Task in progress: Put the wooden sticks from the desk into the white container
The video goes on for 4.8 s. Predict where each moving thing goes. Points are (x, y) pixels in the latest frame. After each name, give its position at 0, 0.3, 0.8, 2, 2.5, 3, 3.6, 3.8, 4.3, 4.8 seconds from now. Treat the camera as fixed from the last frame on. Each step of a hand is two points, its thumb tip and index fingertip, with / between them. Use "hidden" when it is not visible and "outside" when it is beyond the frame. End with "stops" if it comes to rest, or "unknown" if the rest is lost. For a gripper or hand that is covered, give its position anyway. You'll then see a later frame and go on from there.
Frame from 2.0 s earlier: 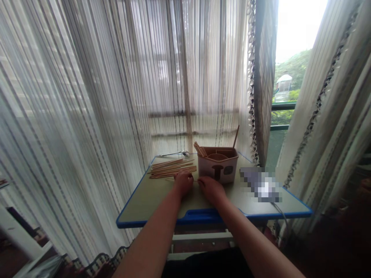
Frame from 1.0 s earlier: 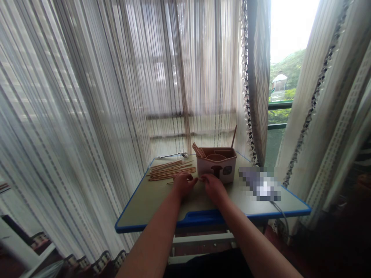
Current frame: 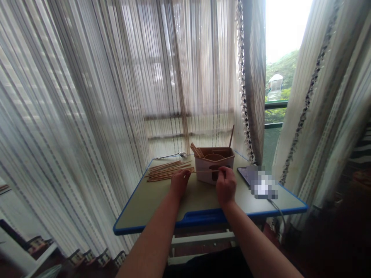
thin light wooden stick: (203, 171) (204, 171) (206, 171) (207, 169) (212, 166) (205, 148) (201, 152) hidden hidden hidden
left hand: (190, 173)/(190, 173) (187, 172)/(188, 172) (186, 171)/(188, 170) (185, 171)/(187, 170) (188, 173)/(190, 171) (186, 172)/(187, 174) (185, 173)/(185, 176) (184, 173)/(184, 175) (178, 177)/(179, 176) (179, 178)/(179, 179)
right hand: (223, 171)/(220, 170) (228, 172)/(225, 170) (229, 172)/(225, 170) (225, 170)/(226, 167) (223, 162)/(220, 163) (205, 142)/(206, 145) (200, 150)/(202, 155) (201, 152)/(199, 153) (200, 177)/(198, 177) (199, 179)/(198, 181)

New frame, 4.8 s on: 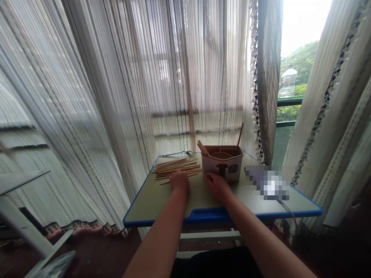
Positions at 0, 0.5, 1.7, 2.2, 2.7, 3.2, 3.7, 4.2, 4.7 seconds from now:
thin light wooden stick: (179, 178) (181, 181) (214, 170) (224, 161) (209, 142) (205, 149) (204, 150) hidden hidden
left hand: (186, 175)/(185, 176) (188, 173)/(189, 175) (195, 178)/(198, 180) (196, 178)/(199, 179) (193, 177)/(196, 179) (192, 177)/(195, 179) (189, 175)/(191, 176) (188, 176)/(189, 176) (189, 177)/(193, 176)
right hand: (206, 177)/(204, 179) (204, 180)/(204, 185) (227, 167)/(226, 166) (229, 160)/(224, 161) (209, 140)/(208, 144) (208, 146)/(204, 147) (200, 141)/(201, 145) (217, 173)/(214, 166) (213, 186)/(209, 186)

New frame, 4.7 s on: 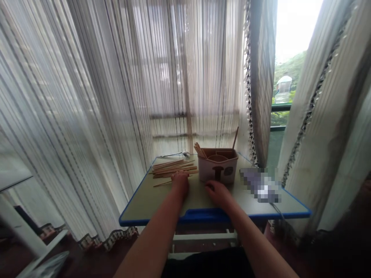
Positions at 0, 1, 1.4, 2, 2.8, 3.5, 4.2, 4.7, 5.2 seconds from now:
thin light wooden stick: (175, 181) (191, 183) (205, 178) (212, 173) (193, 170) (192, 141) (206, 151) hidden hidden
left hand: (186, 178)/(189, 177) (195, 181)/(198, 177) (194, 181)/(195, 180) (194, 173)/(194, 174) (189, 164)/(190, 165) (185, 132)/(186, 134) (206, 141)/(206, 140) (201, 152)/(196, 141) (184, 176)/(183, 177)
right hand: (208, 187)/(204, 187) (211, 183)/(209, 183) (222, 178)/(220, 176) (234, 176)/(234, 175) (211, 182)/(209, 186) unknown

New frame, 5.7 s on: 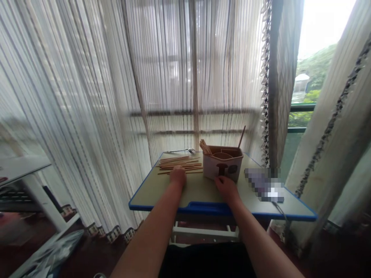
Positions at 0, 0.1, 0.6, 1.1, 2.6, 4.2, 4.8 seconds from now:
thin light wooden stick: hidden hidden (180, 167) (189, 165) (214, 174) (212, 149) (207, 147)
left hand: (184, 172)/(185, 172) (184, 172)/(185, 173) (182, 165)/(182, 166) (191, 165)/(191, 169) (208, 178)/(207, 179) (204, 176)/(200, 177) (203, 177)/(198, 177)
right hand: (216, 177)/(215, 183) (216, 177)/(215, 183) (216, 177)/(215, 183) (217, 178)/(216, 183) (221, 173)/(221, 172) (212, 147)/(211, 150) (210, 153)/(204, 145)

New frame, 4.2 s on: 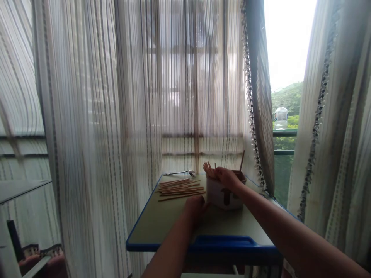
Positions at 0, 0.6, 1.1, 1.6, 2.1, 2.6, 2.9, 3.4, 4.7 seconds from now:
thick brown wooden stick: (182, 196) (182, 196) (182, 196) (180, 198) (182, 199) (179, 200) (186, 202) (213, 199) (265, 155)
left hand: (210, 202)/(204, 203) (209, 204)/(203, 203) (189, 199)/(187, 197) (183, 197)/(185, 195) (187, 200)/(189, 197) (186, 197)/(188, 197) (196, 199)/(198, 201) (199, 203)/(201, 204) (209, 205)/(208, 192)
right hand: (216, 171)/(215, 174) (216, 178)/(209, 169) (216, 200)/(213, 199) (215, 204)/(212, 204) (215, 204)/(213, 203) (215, 203)/(213, 204) (215, 201)/(213, 199) (231, 193)/(228, 196) (260, 160)/(257, 160)

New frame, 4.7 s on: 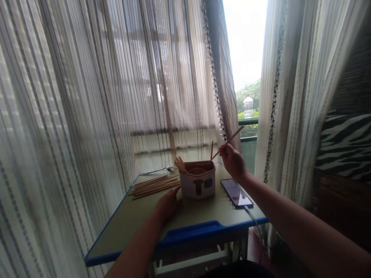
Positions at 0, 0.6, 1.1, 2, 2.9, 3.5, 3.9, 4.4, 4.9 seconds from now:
thick brown wooden stick: (227, 144) (214, 144) (214, 145) (209, 155) stops
thick brown wooden stick: (157, 192) (157, 192) (157, 192) (157, 192) (155, 197) (150, 195) (160, 198) (162, 199) (166, 195)
left hand: (180, 200)/(181, 187) (181, 202)/(180, 189) (180, 202)/(178, 193) (181, 201)/(178, 193) (161, 197)/(158, 194) (156, 190)/(157, 189) (162, 192)/(165, 196) (165, 193)/(167, 196) (163, 191)/(164, 195)
right hand: (221, 149)/(220, 149) (212, 145)/(213, 146) (210, 150)/(212, 151) (207, 154)/(208, 140) (181, 200)/(180, 198) (186, 197)/(186, 193) (184, 197)/(184, 194) (183, 197)/(180, 196) (189, 191)/(187, 189)

